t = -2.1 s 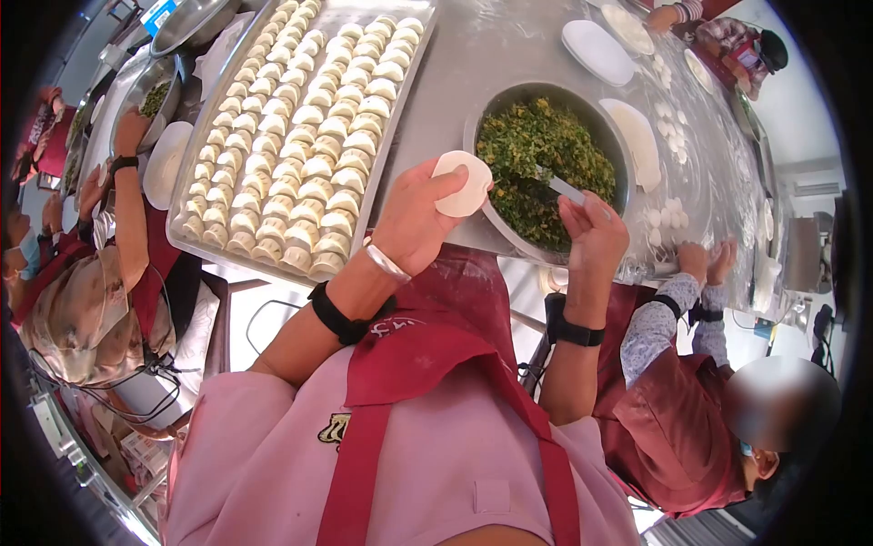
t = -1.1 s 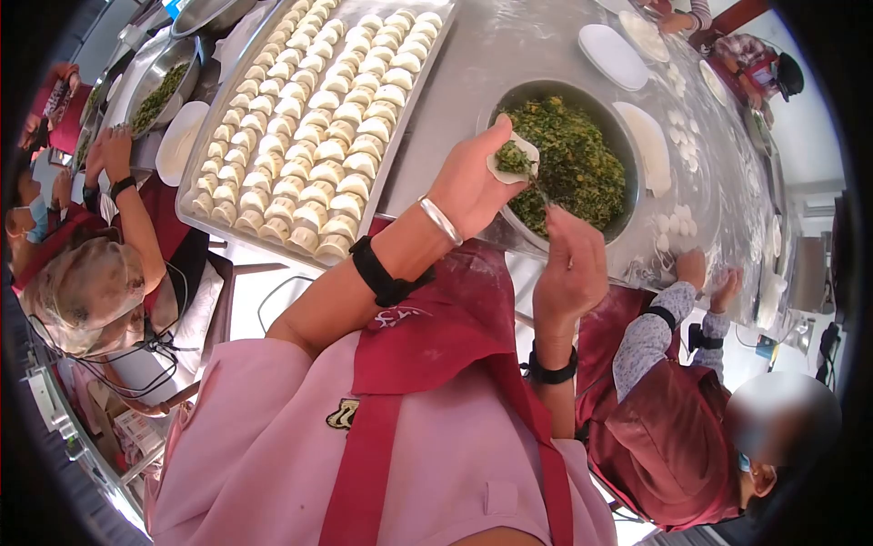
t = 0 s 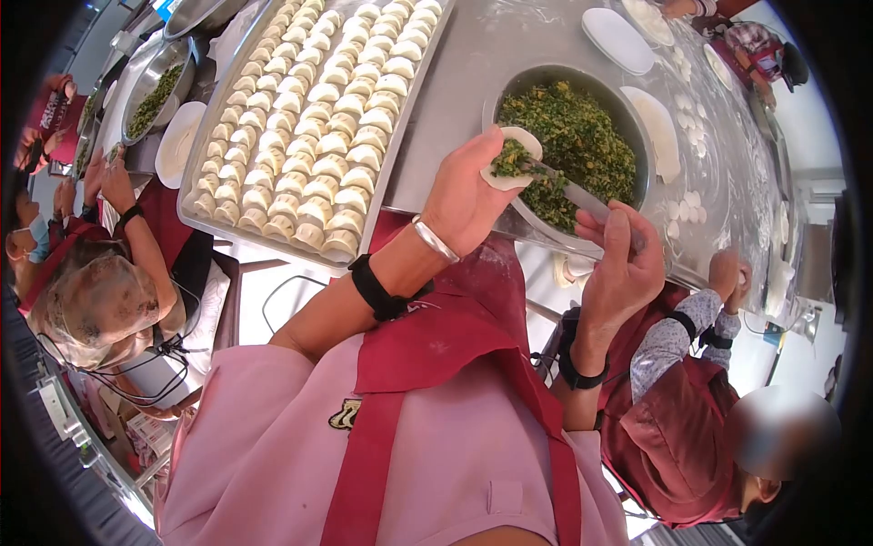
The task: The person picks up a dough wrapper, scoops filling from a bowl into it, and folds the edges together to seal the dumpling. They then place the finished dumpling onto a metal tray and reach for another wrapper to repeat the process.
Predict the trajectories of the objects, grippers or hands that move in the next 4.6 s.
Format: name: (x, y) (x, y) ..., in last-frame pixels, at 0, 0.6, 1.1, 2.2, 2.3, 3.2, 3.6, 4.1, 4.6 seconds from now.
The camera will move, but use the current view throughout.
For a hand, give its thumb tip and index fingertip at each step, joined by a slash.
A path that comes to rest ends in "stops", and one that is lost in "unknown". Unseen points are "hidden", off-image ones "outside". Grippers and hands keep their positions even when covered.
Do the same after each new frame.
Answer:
round dough wrapper (dumpling): (511, 158) (521, 176) (519, 180) (541, 206) (541, 201) (536, 176) (535, 187) (531, 201) (529, 209)
left hand: (488, 128)/(525, 133) (495, 136)/(536, 146) (499, 143)/(535, 153) (533, 191)/(556, 182) (547, 206)/(562, 187) (536, 184)/(542, 150) (531, 199)/(542, 169) (535, 206)/(546, 179) (525, 216)/(540, 183)
right hand: (621, 212)/(614, 205) (629, 204)/(617, 197) (617, 214)/(607, 208) (555, 208)/(564, 199) (561, 202)/(568, 193) (555, 187)/(564, 172) (551, 200)/(569, 171) (548, 202)/(557, 193) (538, 214)/(553, 192)

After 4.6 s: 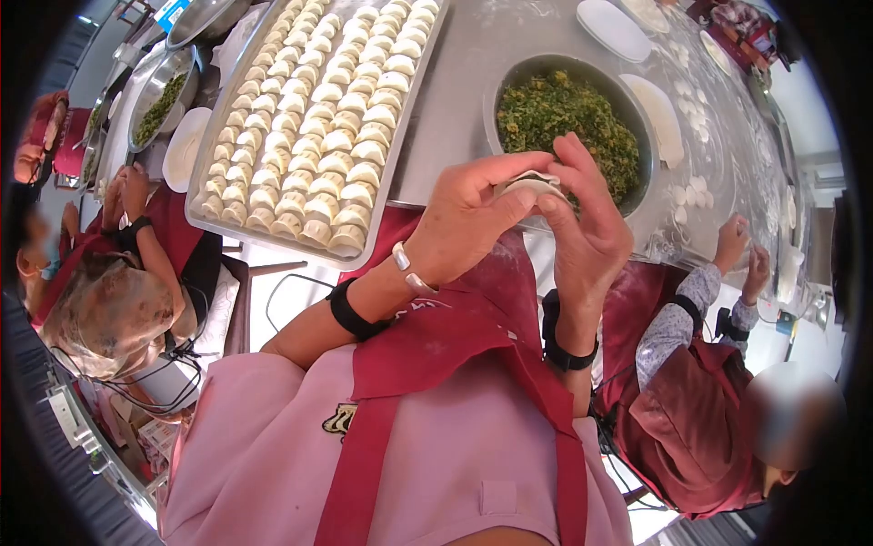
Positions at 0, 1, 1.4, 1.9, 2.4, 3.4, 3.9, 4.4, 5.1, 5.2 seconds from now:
round dough wrapper (dumpling): (532, 187) (530, 176) (519, 191) (516, 201) (510, 196) (516, 196) (520, 198) (521, 200) (510, 221) (511, 221)
left hand: (528, 194)/(541, 162) (532, 195)/(539, 151) (510, 203)/(526, 154) (523, 213)/(540, 170) (521, 213)/(536, 172) (521, 208)/(528, 173) (498, 181)/(533, 164) (503, 194)/(535, 162) (488, 183)/(531, 188) (487, 181)/(526, 191)
right hand: (540, 192)/(555, 169) (540, 187)/(549, 171) (526, 191)/(535, 170) (514, 204)/(524, 182) (511, 199)/(518, 183) (514, 192)/(515, 165) (526, 192)/(529, 156) (534, 198)/(544, 177) (522, 211)/(521, 198) (518, 213)/(518, 202)

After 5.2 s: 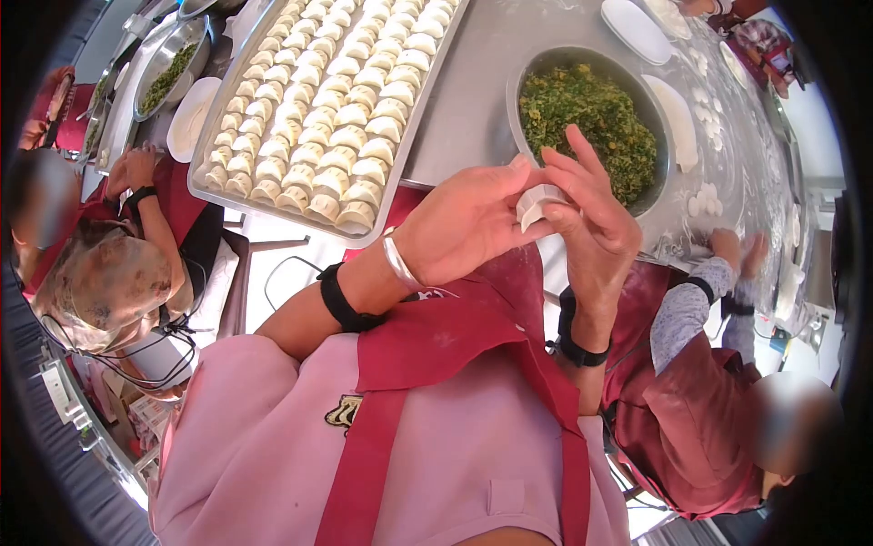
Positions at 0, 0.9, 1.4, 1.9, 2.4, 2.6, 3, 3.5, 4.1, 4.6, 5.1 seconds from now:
round dough wrapper (dumpling): (539, 205) (535, 196) (529, 204) (533, 211) (537, 203) (533, 192) (533, 194) (533, 197) (533, 200) (444, 119) (418, 22)
left hand: (518, 161)/(556, 175) (537, 206)/(557, 182) (533, 208)/(553, 198) (539, 214)/(553, 206) (541, 219)/(551, 186) (545, 202)/(565, 181) (536, 160)/(575, 178) (536, 162)/(567, 178) (537, 159)/(569, 167) (438, 118)/(453, 109) (416, 23)/outside
right hand: (546, 197)/(547, 186) (541, 185)/(545, 174) (533, 192)/(540, 183) (528, 202)/(537, 189) (526, 201)/(540, 177) (532, 190)/(538, 172) (532, 188)/(534, 166) (533, 185)/(535, 161) (538, 184)/(549, 147) (529, 224)/(514, 187) (522, 219)/(511, 197)

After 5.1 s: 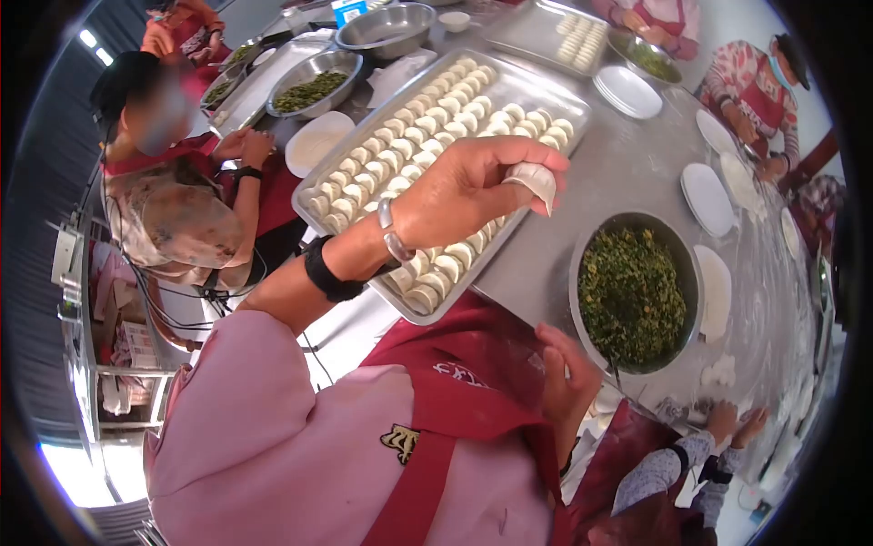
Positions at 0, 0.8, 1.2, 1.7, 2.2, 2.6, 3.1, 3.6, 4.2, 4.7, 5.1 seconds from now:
round dough wrapper (dumpling): (532, 183) (570, 312) (548, 181) (542, 86) (573, 112) (575, 108) (576, 113) stops
steel bowl of green filling: (634, 292) (634, 292) (634, 292) (634, 292) (634, 292) (634, 292) (634, 292) (630, 287) (639, 226) stops
white plate: (712, 292) (712, 292) (712, 292) (712, 292) (712, 292) (712, 292) (712, 292) (712, 292) (710, 296) (707, 300) (624, 346)
pile of dough wrappers: (713, 295) (713, 295) (713, 295) (713, 295) (713, 295) (713, 295) (713, 295) (713, 295) (711, 297) (708, 301) (632, 344)
left hand: (531, 200)/(564, 168) (582, 286)/(606, 290) (550, 189)/(558, 179) (540, 87)/(547, 81) (570, 110)/(575, 110) (570, 105)/(567, 102) (574, 115)/(573, 113) (532, 73)/(535, 74) (496, 334)/(512, 333) (507, 358)/(516, 357) (590, 375)/(616, 364)
right hand: (550, 351)/(548, 331) (574, 298)/(579, 285) (554, 363)/(561, 339) (580, 392)/(579, 381) (592, 373)/(595, 373) unknown

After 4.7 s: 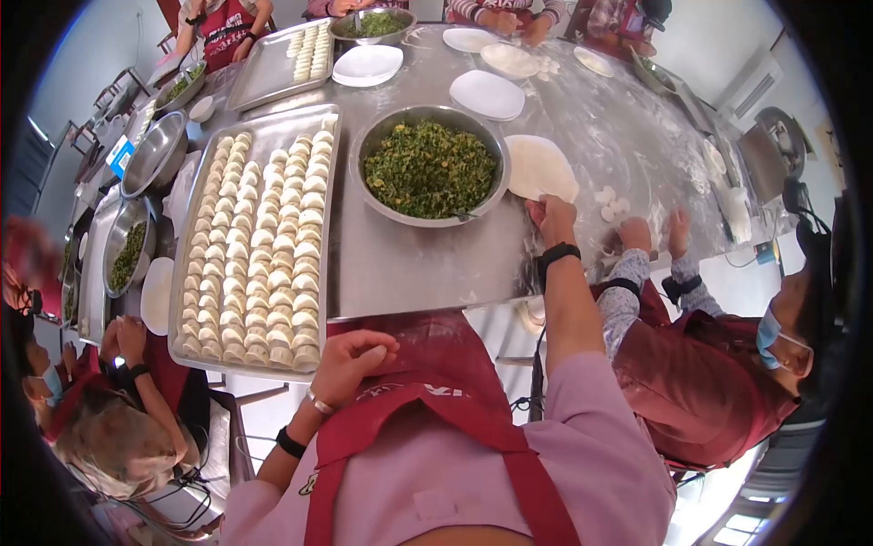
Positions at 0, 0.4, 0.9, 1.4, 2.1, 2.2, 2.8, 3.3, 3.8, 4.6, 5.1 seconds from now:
flat metal filling spatula: (465, 216) (465, 216) (465, 216) (465, 216) (465, 216) (465, 216) (465, 216) (465, 216) (465, 216) (465, 216) (499, 274)
steel bowl of green filling: (428, 165) (428, 165) (428, 165) (428, 165) (428, 165) (428, 165) (428, 165) (428, 165) (428, 165) (443, 195) (446, 212)
white plate: (540, 169) (488, 261) (429, 284) (446, 316) (548, 164) (549, 149) stops
pile of dough wrappers: (543, 169) (491, 256) (372, 246) (372, 256) (372, 256) (372, 256) (372, 256) (363, 267) (365, 274) stops
round dough wrapper: hidden (526, 276) (470, 269) (493, 291) (380, 329) (368, 333) (354, 351) (370, 326) (369, 321) (370, 318) (380, 293)
left hand: (383, 351)/(392, 344) (465, 309)/(477, 283) (391, 256)/(391, 227) (498, 274)/(492, 264) (375, 322)/(382, 308) (365, 329)/(373, 314) (353, 347)/(360, 334) (372, 325)/(372, 313) (370, 322)/(370, 308) (367, 317)/(375, 304) (375, 290)/(388, 277)
right hand: (542, 195)/(542, 194) (504, 298)/(505, 306) (465, 306)/(463, 311) (491, 325)/(491, 328) (539, 192)/(542, 190) (540, 187)/(540, 181) (391, 255)/(389, 234) (356, 246)/(351, 232) (415, 226)/(413, 230) (469, 245)/(459, 256) (495, 279)/(507, 260)

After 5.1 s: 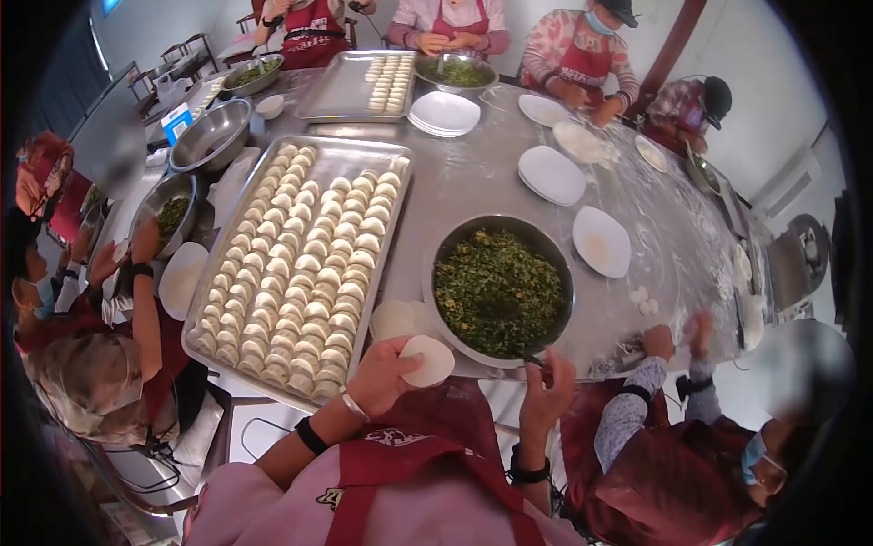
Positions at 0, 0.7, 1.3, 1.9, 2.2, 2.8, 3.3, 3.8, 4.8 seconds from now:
flat metal filling spatula: (532, 360) (549, 321) (476, 321) (473, 338) (497, 329) (512, 330) (518, 329) (505, 319) (509, 328)
round dough wrapper: (426, 360) (440, 330) (403, 328) (404, 338) (399, 344) (410, 347) (430, 333) (423, 314) (421, 308)
left hand: (422, 358)/(435, 346) (435, 327)/(447, 314) (398, 325)/(408, 311) (401, 337)/(410, 322) (396, 341)/(404, 325) (406, 345)/(415, 330) (425, 326)/(436, 317) (416, 306)/(427, 296) (409, 301)/(422, 291)
right hand: (531, 367)/(546, 352) (568, 316)/(566, 312) (504, 311)/(504, 305) (515, 330)/(513, 327) (532, 321)/(532, 320) (549, 322)/(546, 320) (549, 318)/(546, 316) (534, 305)/(531, 305) (542, 317)/(539, 313)

